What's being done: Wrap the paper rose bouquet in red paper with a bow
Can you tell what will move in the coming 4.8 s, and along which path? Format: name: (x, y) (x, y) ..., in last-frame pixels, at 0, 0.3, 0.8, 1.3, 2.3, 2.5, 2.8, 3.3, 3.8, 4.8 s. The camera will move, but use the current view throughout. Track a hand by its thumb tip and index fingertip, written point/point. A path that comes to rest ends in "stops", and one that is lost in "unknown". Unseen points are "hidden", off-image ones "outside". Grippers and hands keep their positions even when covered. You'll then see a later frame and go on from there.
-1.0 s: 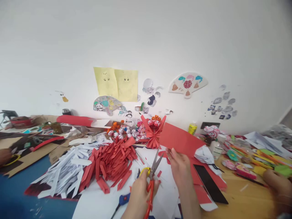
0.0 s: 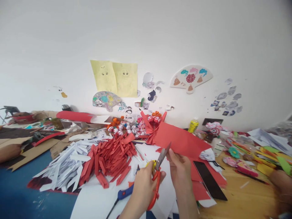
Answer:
scissors with red and yellow handles: (156, 168) (157, 168) (161, 165) (158, 160) (90, 158) (85, 161) (84, 162) (87, 163) (96, 164) (145, 167)
red paper sheet: (181, 142) (182, 142) (184, 141) (192, 142) (123, 143) (117, 147) (113, 151) (115, 152) (120, 157) (173, 160)
left hand: (162, 171)/(157, 174) (162, 171)/(158, 174) (165, 169)/(161, 171) (163, 161)/(160, 166) (114, 153)/(105, 156) (109, 156)/(101, 158) (107, 157)/(99, 160) (108, 159)/(100, 161) (117, 161)/(110, 162) (159, 168)/(152, 168)
right hand: (170, 150)/(170, 150) (170, 150)/(171, 146) (173, 147)/(174, 143) (185, 147)/(185, 147) (149, 176)/(148, 176) (147, 175)/(147, 175) (147, 174)/(148, 174) (150, 174)/(151, 175) (170, 179)/(171, 183) (172, 168)/(171, 170)

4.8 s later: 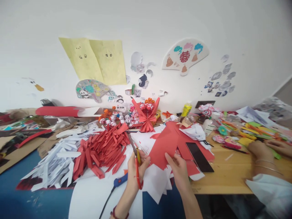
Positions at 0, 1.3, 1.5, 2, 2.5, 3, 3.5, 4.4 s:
scissors with red and yellow handles: (136, 157) (150, 168) (150, 169) (150, 170) stops
red paper sheet: (165, 146) (183, 145) (183, 143) (185, 144) (187, 144) stops
left hand: (151, 156)/(144, 157) (156, 177)/(146, 176) (157, 179)/(146, 177) (157, 181)/(144, 178) (155, 182)/(145, 179) (154, 181)/(147, 178) (153, 177)/(150, 179) (156, 180)/(148, 179)
right hand: (164, 154)/(163, 156) (182, 148)/(181, 145) (181, 149)/(181, 145) (182, 149)/(181, 146) (183, 150)/(183, 146) stops

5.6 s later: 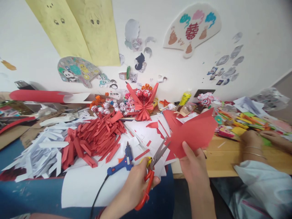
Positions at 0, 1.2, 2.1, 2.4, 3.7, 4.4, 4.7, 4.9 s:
red paper sheet: (193, 133) (198, 135) (198, 136) (198, 136) (197, 135) (198, 138) stops
right hand: (184, 140)/(187, 130) (185, 141)/(188, 131) (185, 142)/(188, 133) (185, 142)/(189, 132) (185, 142)/(189, 133) stops

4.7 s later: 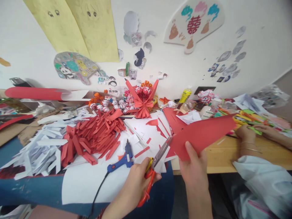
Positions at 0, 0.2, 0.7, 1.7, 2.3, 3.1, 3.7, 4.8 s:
scissors with red and yellow handles: (152, 166) (152, 166) (153, 166) (142, 147) (142, 145) (133, 138) (133, 147) (136, 159)
red paper sheet: (199, 134) (200, 134) (201, 135) (197, 137) (194, 138) (180, 140) (176, 142) (175, 141)
left hand: (158, 174)/(150, 172) (158, 175)/(149, 173) (158, 175)/(149, 173) (161, 150)/(151, 152) (160, 143)/(152, 147) (152, 139)/(143, 142) (147, 150)/(143, 148) (137, 178)/(129, 168)
right hand: (187, 140)/(192, 131) (187, 141)/(192, 131) (187, 141)/(192, 132) (185, 142)/(189, 133) (175, 144)/(182, 135) (160, 143)/(161, 146) (162, 144)/(163, 146) (160, 148)/(156, 141)

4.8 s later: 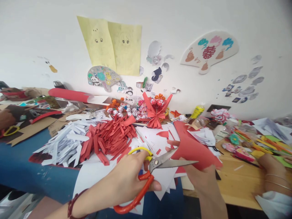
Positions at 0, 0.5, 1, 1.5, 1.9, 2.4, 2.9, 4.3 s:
scissors with red and yellow handles: (154, 164) (156, 163) (157, 163) (158, 162) (158, 163) (158, 163) (157, 163) (163, 161)
left hand: (154, 182)/(147, 170) (159, 182)/(148, 169) (161, 184)/(148, 168) (164, 184)/(151, 167) (163, 183)/(152, 168) (164, 184)/(150, 169) (158, 181)/(153, 166) (165, 174)/(158, 168)

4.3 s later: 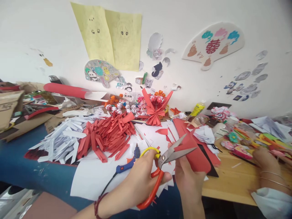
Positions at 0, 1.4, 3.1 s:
scissors with red and yellow handles: (162, 159) (162, 157) (155, 124)
left hand: (164, 173)/(157, 166) (164, 169)/(159, 164) (163, 132)/(157, 131)

